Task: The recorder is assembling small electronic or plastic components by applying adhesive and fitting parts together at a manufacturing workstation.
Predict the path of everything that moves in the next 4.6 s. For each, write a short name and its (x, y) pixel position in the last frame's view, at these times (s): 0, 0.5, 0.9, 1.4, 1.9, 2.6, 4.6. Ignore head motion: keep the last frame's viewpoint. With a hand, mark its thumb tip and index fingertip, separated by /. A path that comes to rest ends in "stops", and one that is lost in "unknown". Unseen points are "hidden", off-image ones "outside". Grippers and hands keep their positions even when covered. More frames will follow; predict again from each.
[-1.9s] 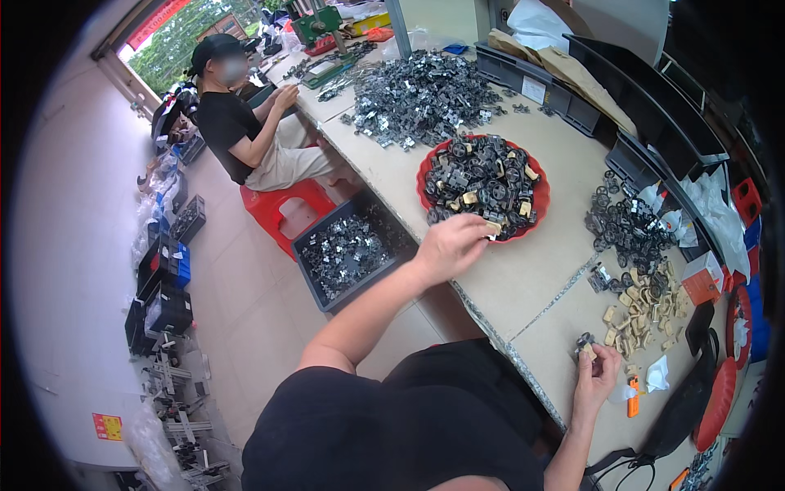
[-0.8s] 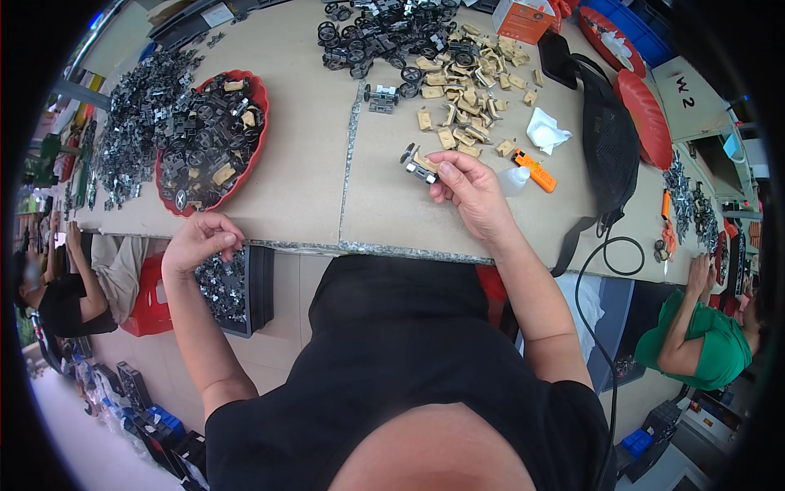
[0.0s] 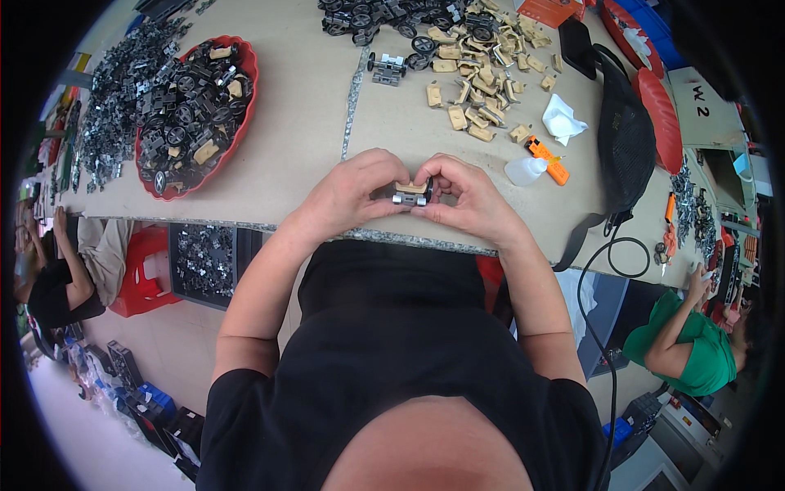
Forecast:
red scalloped dish full of assemblies: (196, 117) (196, 117) (196, 117) (196, 117) (196, 117) (196, 117) (197, 182)
black wheeled assembly with tan seat: (411, 193) (410, 186) (422, 171) (418, 184) (398, 167) hidden hidden
black wheeled assembly with tan seat: (206, 152) (206, 152) (206, 152) (206, 152) (206, 152) (206, 152) (247, 197)
left hand: (402, 204)/(403, 181) (395, 200)/(399, 181) (391, 187)/(412, 173) (407, 196)/(412, 166) (398, 182)/(392, 152) (164, 127)/(156, 116) (192, 259)/(179, 221)
right hand: (419, 213)/(417, 185) (423, 201)/(415, 167) (430, 185)/(424, 161) (426, 192)/(424, 165) (428, 184)/(429, 150) (544, 368)/(543, 368) (328, 43)/(334, 62)

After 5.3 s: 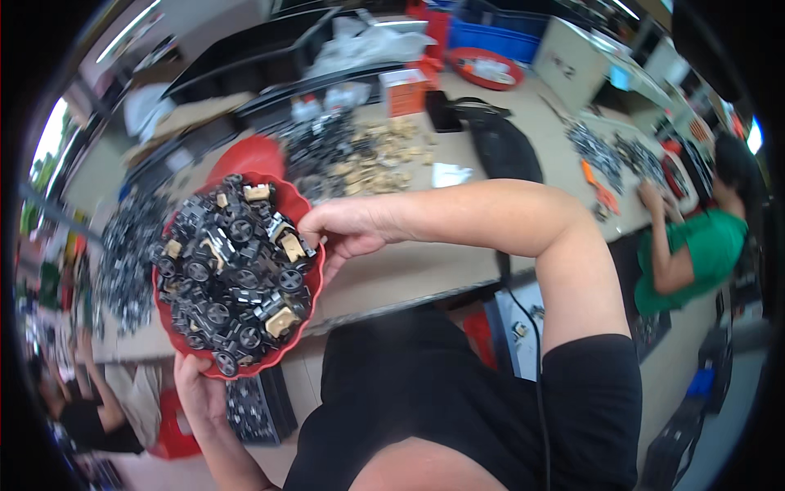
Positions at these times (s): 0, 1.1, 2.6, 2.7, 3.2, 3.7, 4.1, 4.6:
red scalloped dish full of assemblies: (238, 275) (564, 137) (553, 118) stops
red scalloped dish with gold emblem: (248, 162) (248, 162) (241, 208) (239, 242) (231, 262) stops
small white glue bottle: (439, 224) (439, 224) (439, 224) (439, 224) (440, 225) (439, 221) (409, 218) (413, 227)
tan plastic seat piece: (363, 204) (363, 204) (363, 204) (363, 204) (363, 204) (367, 228) (359, 241) (365, 247)
left hand: (206, 360)/(194, 315) (336, 212)/(343, 197) (230, 261)/(239, 257) (226, 298)/(234, 294) (282, 271)/(275, 261) (366, 224)/(366, 212) (346, 242)/(352, 233) (366, 255)/(360, 243)
right hand: (310, 248)/(290, 256) (575, 166)/(567, 154) (478, 325)/(472, 327) (477, 288)/(469, 285) (443, 236)/(452, 215) (445, 225)/(437, 210) (420, 215)/(412, 209) (415, 226)/(414, 218)

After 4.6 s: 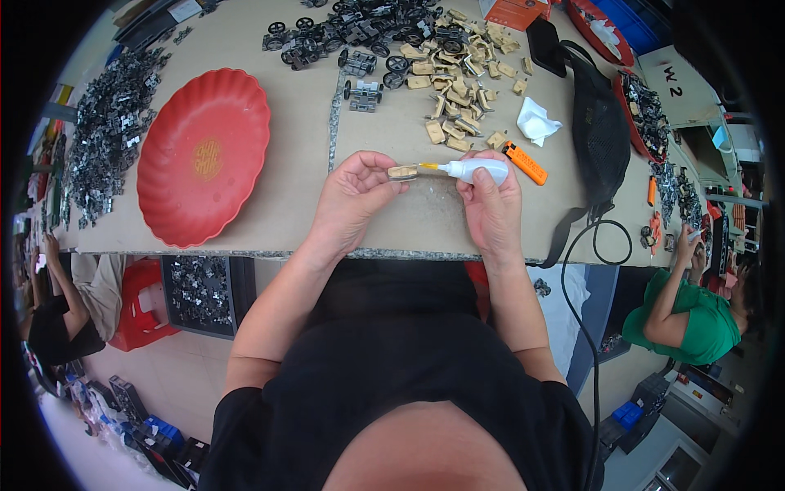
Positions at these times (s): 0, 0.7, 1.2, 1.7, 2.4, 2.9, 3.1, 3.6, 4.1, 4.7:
small white glue bottle: (478, 171) (470, 190) (470, 191) (468, 190) (470, 191) (510, 166) (517, 162) stops
tan plastic seat piece: (402, 172) (405, 174) (405, 175) (404, 175) (401, 173) (401, 171) (401, 172) (432, 177) (454, 184) (467, 177)
right hand: (478, 169)/(477, 156) (458, 191)/(469, 176) (454, 193)/(468, 176) (451, 194)/(468, 176) (452, 194)/(469, 178) (497, 170)/(511, 159) (507, 166)/(525, 151) (508, 185)/(518, 167) (471, 191)/(444, 169) (494, 183)/(455, 172)

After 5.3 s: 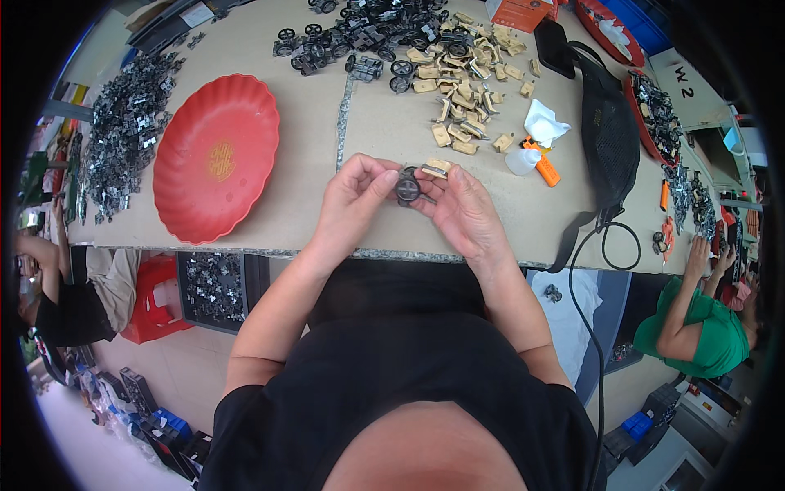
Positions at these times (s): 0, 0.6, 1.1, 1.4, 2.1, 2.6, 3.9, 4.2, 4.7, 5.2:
tan plastic seat piece: (437, 168) (419, 190) (420, 188) (415, 189) (416, 191) (411, 190) (403, 204) (403, 208) (405, 220) (406, 221)
black wheeled toy chassis: (407, 187) (406, 199) (404, 201) (401, 195) (404, 196) (401, 194) (399, 205) (399, 213) (402, 226) (405, 227)
left hand: (397, 183)/(388, 181) (397, 207)/(400, 182) (400, 218)/(399, 186) (391, 208)/(390, 177) (399, 209)/(396, 178) (396, 208)/(392, 178) (392, 217)/(389, 196) (399, 222)/(394, 193) (394, 233)/(396, 213) (394, 235)/(398, 217)
right hand: (457, 168)/(431, 166) (433, 197)/(418, 177) (427, 202)/(422, 171) (424, 202)/(420, 172) (429, 200)/(416, 174) (426, 205)/(416, 194) (410, 234)/(410, 211) (413, 241)/(414, 216) (422, 242)/(417, 220) (420, 242)/(416, 220)

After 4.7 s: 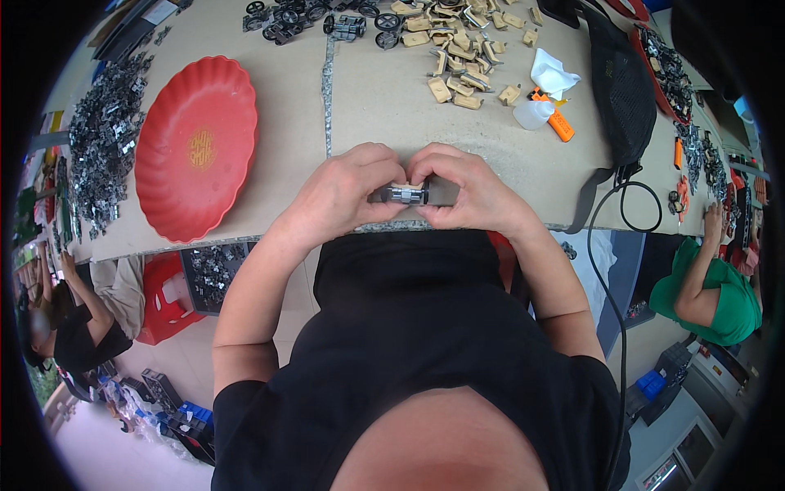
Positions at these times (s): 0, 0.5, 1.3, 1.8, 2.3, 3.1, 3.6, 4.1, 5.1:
small white glue bottle: (532, 114) (532, 114) (532, 114) (532, 114) (532, 114) (532, 114) (532, 114) (532, 114) (501, 124)
tan plastic seat piece: (408, 187) (409, 187) (412, 171) (418, 173) (416, 173) (420, 171) (417, 176) hidden hidden
black wheeled toy chassis: (406, 194) (410, 194) (409, 158) (416, 163) (415, 164) (420, 180) (419, 182) (333, 162) (166, 148)
tan plastic seat piece: (466, 101) (466, 101) (466, 101) (466, 101) (466, 101) (466, 101) (466, 101) (466, 101) (390, 122)
left hand: (398, 201)/(398, 180) (398, 204)/(401, 184) (391, 194)/(405, 179) (411, 184)/(405, 156) (411, 179)/(406, 160) (399, 201)/(401, 165) (403, 193)/(408, 172) (251, 128)/(233, 106) (370, 114)/(384, 105)
right hand: (429, 208)/(422, 185) (427, 208)/(421, 184) (419, 178)/(404, 154) (424, 181)/(416, 150) (424, 180)/(414, 149) (426, 197)/(429, 170) (424, 201)/(419, 173) (535, 145)/(553, 136) (505, 128)/(500, 110)

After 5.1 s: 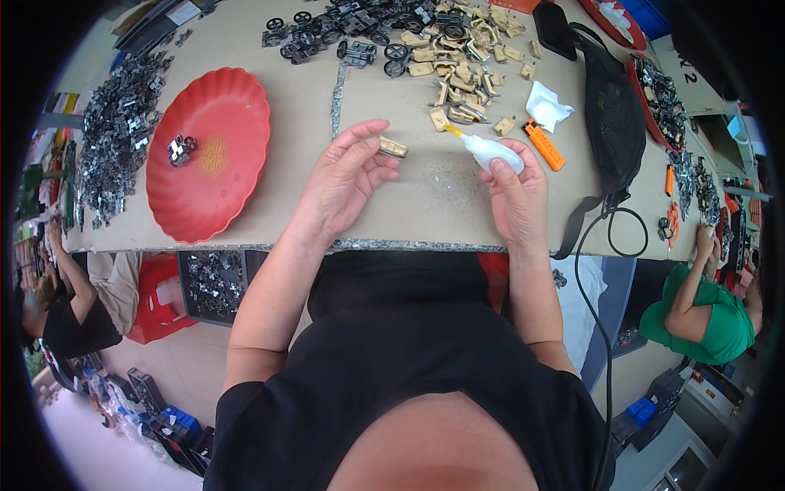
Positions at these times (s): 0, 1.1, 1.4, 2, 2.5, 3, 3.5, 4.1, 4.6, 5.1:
small white glue bottle: (493, 153) (472, 174) (467, 173) (470, 171) (516, 148) stops
tan plastic seat piece: (391, 147) (405, 165) (405, 161) (403, 159) (401, 157) (435, 158) (473, 168) (482, 163) (471, 164) (428, 173)
black wheeled toy chassis: (395, 60) (395, 60) (395, 60) (395, 60) (395, 60) (395, 60) (395, 60) (389, 85) (395, 156) (407, 176)
left hand: (373, 139)/(387, 132) (398, 170)/(403, 154) (398, 168)/(403, 151) (397, 166)/(400, 150) (395, 165)/(398, 148) (425, 166)/(433, 149) (458, 170)/(472, 152) (382, 102)/(381, 78) (386, 184)/(393, 142) (399, 199)/(394, 167)
right hand: (497, 158)/(494, 140) (463, 179)/(471, 161) (457, 179)/(469, 160) (458, 175)/(472, 156) (501, 154)/(515, 139) (519, 155)/(540, 142) (499, 175)/(455, 155) (510, 170)/(465, 158) (494, 168)/(460, 157) (431, 191)/(433, 161)

